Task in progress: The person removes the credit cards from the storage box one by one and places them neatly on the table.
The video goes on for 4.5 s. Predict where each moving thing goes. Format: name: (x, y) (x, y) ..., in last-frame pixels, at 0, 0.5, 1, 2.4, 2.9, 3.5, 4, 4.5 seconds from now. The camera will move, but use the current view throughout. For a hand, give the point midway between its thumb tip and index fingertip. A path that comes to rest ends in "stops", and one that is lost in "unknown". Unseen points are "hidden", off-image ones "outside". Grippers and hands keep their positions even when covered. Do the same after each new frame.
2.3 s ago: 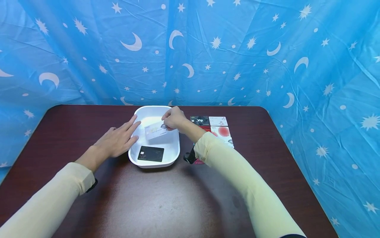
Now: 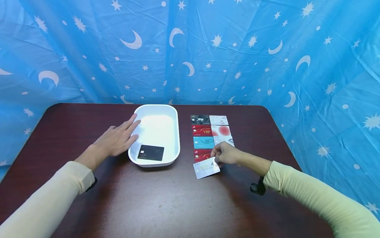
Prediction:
right hand: (208, 160) (211, 164) (211, 165) (178, 132) (158, 136) (154, 147) (149, 147) (149, 144)

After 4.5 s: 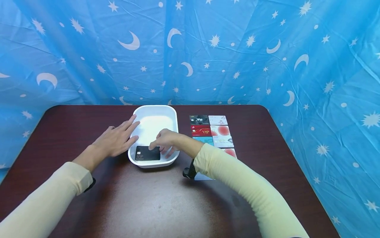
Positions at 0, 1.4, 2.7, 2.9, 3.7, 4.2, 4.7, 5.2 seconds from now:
black VIP card: (148, 153) (147, 152) (145, 150) (145, 150) (157, 145) (170, 142) (189, 144) (207, 152)
right hand: (148, 145) (149, 141) (151, 142) (149, 142) (158, 135) (174, 132) (193, 135) (210, 143)

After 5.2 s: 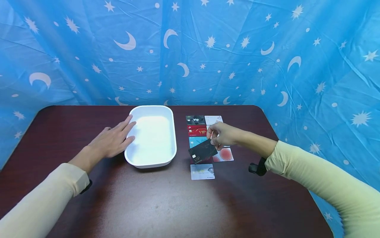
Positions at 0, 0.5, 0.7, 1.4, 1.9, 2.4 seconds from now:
black VIP card: (203, 151) (217, 163) (221, 165) (226, 169) (226, 168) hidden
right hand: (206, 143) (219, 155) (223, 157) (230, 160) (230, 161) unknown

